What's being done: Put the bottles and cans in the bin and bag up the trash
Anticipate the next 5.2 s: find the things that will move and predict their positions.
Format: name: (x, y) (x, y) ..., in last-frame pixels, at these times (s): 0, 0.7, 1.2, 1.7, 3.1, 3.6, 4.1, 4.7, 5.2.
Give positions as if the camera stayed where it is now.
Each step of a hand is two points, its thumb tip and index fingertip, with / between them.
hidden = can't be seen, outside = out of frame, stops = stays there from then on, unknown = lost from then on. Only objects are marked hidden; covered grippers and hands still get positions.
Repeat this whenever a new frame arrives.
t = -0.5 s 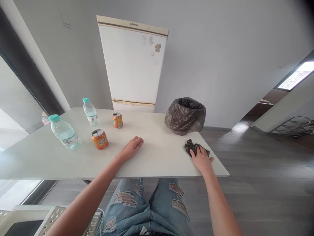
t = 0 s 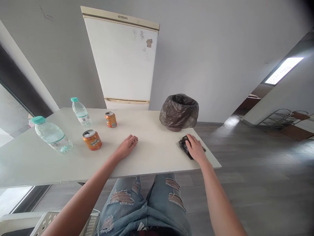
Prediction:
mauve plastic bin: (179, 114) (179, 114) (171, 119) (139, 127) stops
translucent dark bin liner: (179, 112) (179, 112) (172, 115) (138, 125) stops
clear bottle with teal cap: (53, 136) (53, 136) (53, 136) (53, 136) (53, 136) (99, 121) (145, 106) (140, 112) (140, 112)
clear bottle with teal cap: (81, 113) (81, 113) (81, 113) (81, 113) (81, 113) (81, 113) (81, 113) (81, 113) (86, 94)
left hand: (137, 141)/(137, 143) (139, 147)/(129, 150) (139, 148)/(130, 153) (139, 154)/(133, 158) (46, 119)/(30, 119) unknown
right hand: (188, 141)/(186, 135) (195, 129)/(195, 120) (168, 112)/(170, 109) (135, 126)/(132, 122) (160, 145)/(160, 147) stops

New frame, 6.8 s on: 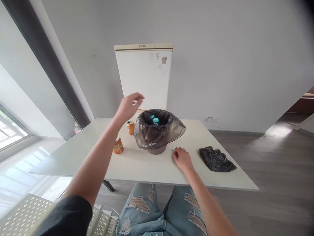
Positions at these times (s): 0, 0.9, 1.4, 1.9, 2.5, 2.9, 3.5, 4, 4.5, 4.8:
translucent dark bin liner: (158, 132) (158, 132) (158, 132) (158, 132) (158, 132) (158, 132) (154, 129) (148, 124) (151, 119) (155, 116)
orange soda can: (118, 146) (144, 108) (162, 122) (162, 122) (162, 122) (162, 122) (162, 122) (162, 122) hidden hidden
orange soda can: (131, 128) (131, 128) (131, 128) (130, 129) (153, 115) (154, 121) stops
left hand: (141, 101)/(144, 101) (149, 104)/(141, 94) (136, 101)/(134, 98) (136, 122)/(134, 120) (157, 110)/(152, 110) (140, 111)/(141, 113) (129, 136)/(130, 139) (126, 124)/(120, 117) (124, 109)/(127, 110) (127, 101)/(128, 102)
right hand: (176, 153)/(175, 156) (176, 153)/(176, 156) (176, 153)/(175, 156) (176, 153)/(175, 156) (176, 153)/(176, 156) (176, 153)/(176, 156) (176, 153)/(178, 158) (177, 143)/(183, 135) (180, 124)/(177, 124) (188, 103)/(187, 106)

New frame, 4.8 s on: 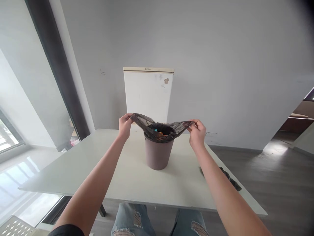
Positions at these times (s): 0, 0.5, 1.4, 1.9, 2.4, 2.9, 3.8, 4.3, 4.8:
mauve plastic bin: (158, 149) (158, 149) (158, 149) (158, 149) (158, 149) (158, 149) (158, 149) (158, 149) (164, 154)
translucent dark bin liner: (159, 131) (162, 130) (164, 130) (164, 133) (165, 134) (166, 135) (162, 135) (162, 137) (165, 119)
left hand: (135, 116)/(136, 117) (129, 117)/(127, 121) (138, 113)/(143, 118) (162, 119)/(165, 122) (166, 128)/(170, 126) (165, 124)/(167, 129) (159, 123)/(158, 123) (163, 123)/(164, 121) (151, 126)/(152, 121)
right hand: (191, 121)/(190, 123) (202, 123)/(202, 125) (189, 123)/(185, 122) (173, 122)/(171, 122) (164, 129)/(166, 123) (170, 128)/(174, 125) (173, 134)/(174, 139) (167, 135)/(165, 136) (177, 104)/(177, 104)

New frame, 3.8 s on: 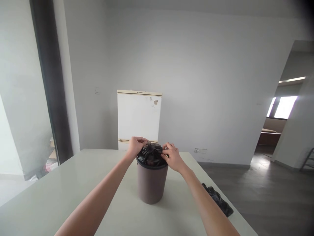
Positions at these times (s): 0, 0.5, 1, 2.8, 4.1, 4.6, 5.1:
mauve plastic bin: (152, 181) (152, 181) (151, 177) (152, 172) stops
translucent dark bin liner: (152, 155) (152, 157) (154, 139) (204, 184) (201, 189) stops
spare black trash bag: (219, 200) (219, 200) (219, 200) (219, 200) hidden hidden outside
left hand: (149, 143)/(148, 142) (152, 143)/(153, 141) (140, 146)/(142, 141) (133, 177)/(123, 185) (124, 179)/(116, 192) unknown
right hand: (162, 153)/(164, 159) (157, 155)/(155, 156) (164, 126)/(164, 126) (227, 191)/(229, 188) unknown

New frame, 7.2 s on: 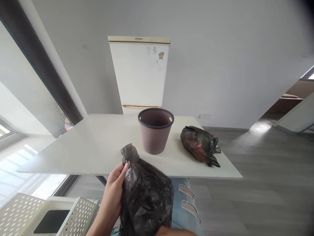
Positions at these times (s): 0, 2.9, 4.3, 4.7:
spare black trash bag: (146, 197) (167, 181) hidden (152, 121)
left hand: (130, 163)/(132, 166) (176, 232)/outside (127, 156)/(129, 158) (126, 154)/(129, 156)

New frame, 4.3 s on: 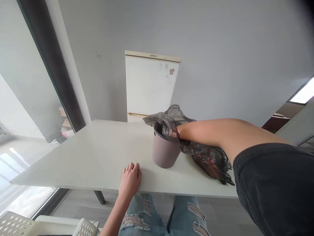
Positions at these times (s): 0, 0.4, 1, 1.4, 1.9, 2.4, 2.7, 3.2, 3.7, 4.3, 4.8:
mauve plastic bin: (166, 148) (166, 148) (166, 148) (166, 148) (166, 148) (166, 148) (166, 148) (168, 142) (193, 127) (200, 129) (200, 129)
translucent dark bin liner: (213, 163) (213, 163) (213, 163) (213, 163) (213, 163) (213, 163) (213, 163) (213, 163) (213, 163) (213, 163) (208, 157)
spare black trash bag: hidden (171, 133) (172, 132) (171, 134) (170, 136) (174, 137) (170, 136) (170, 135) (191, 118) (202, 122) (202, 122)
left hand: (138, 169)/(138, 172) (138, 167)/(139, 169) (164, 127)/(158, 122) (156, 135)/(156, 137) (152, 146)/(152, 143) unknown

